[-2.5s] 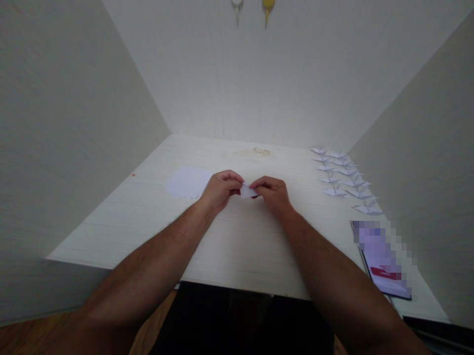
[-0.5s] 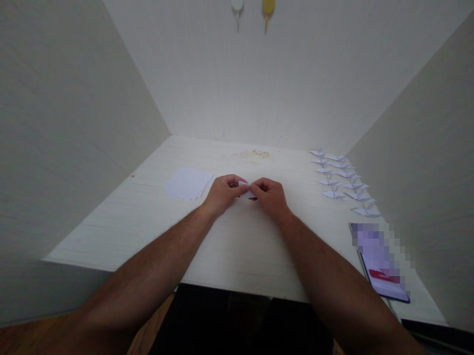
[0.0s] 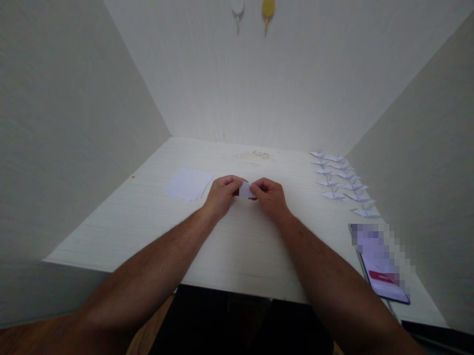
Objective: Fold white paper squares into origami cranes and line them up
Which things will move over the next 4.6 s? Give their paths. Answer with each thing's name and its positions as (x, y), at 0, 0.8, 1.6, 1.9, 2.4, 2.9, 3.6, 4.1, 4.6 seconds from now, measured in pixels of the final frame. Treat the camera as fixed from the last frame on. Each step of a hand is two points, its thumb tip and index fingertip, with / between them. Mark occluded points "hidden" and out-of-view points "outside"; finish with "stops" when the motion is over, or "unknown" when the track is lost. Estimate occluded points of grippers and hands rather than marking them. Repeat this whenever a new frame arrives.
left hand: (245, 182)/(245, 184) (249, 190)/(245, 190) (247, 192)/(240, 194) (247, 195)/(243, 196) (241, 188)/(232, 190) (247, 195)/(240, 191) (249, 197)/(244, 196) (247, 190)/(241, 190) (246, 188)/(240, 187)

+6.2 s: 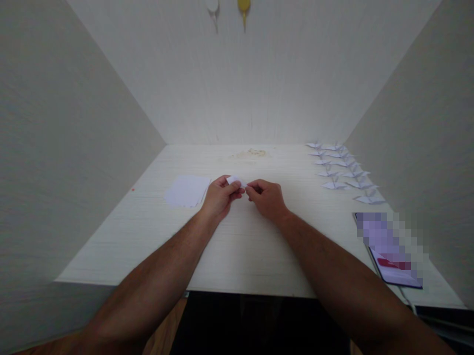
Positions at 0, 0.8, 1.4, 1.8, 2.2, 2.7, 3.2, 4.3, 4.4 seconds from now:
left hand: (244, 183)/(236, 180) (246, 186)/(239, 184) (248, 188)/(240, 188) (249, 191)/(241, 188) (250, 189)/(243, 187) (248, 187)/(243, 186) stops

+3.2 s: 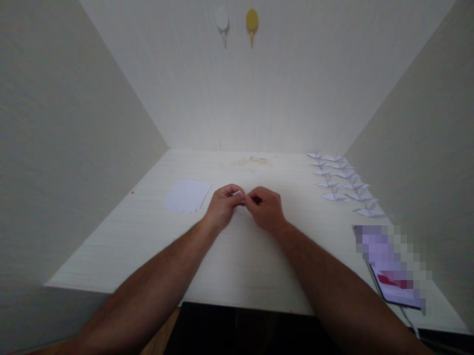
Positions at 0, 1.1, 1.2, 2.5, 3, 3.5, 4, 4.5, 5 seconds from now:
left hand: (246, 194)/(242, 195) (247, 192)/(243, 192) (248, 193)/(244, 192) (243, 190)/(238, 186) (247, 194)/(240, 186) (248, 197)/(242, 190) (248, 198)/(243, 191) (241, 197)/(234, 191) (240, 196)/(232, 190)

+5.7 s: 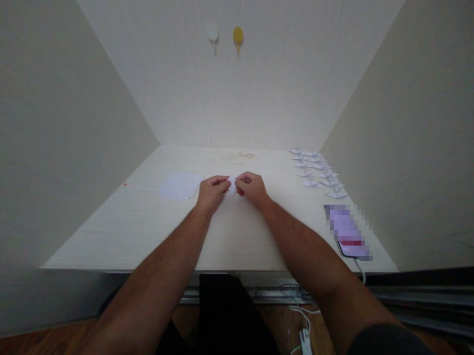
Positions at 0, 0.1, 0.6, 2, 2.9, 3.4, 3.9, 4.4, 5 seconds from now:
left hand: (232, 182)/(230, 179) (233, 183)/(231, 179) (232, 187)/(233, 181) (237, 185)/(234, 187) (237, 183)/(234, 184) (238, 185)/(235, 185) stops

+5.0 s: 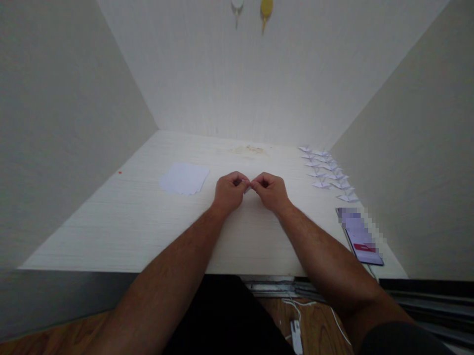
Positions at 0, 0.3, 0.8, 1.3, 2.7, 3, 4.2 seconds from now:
left hand: (249, 182)/(247, 185) (251, 183)/(248, 186) (247, 179)/(249, 177) (253, 180)/(252, 180) (252, 180)/(250, 180) (249, 178)/(247, 176) (251, 177)/(250, 174)
right hand: (251, 183)/(254, 188) (252, 184)/(255, 189) (252, 182)/(251, 181) (256, 177)/(257, 182) (256, 183)/(257, 178) (256, 182)/(255, 181) (249, 185)/(250, 183)

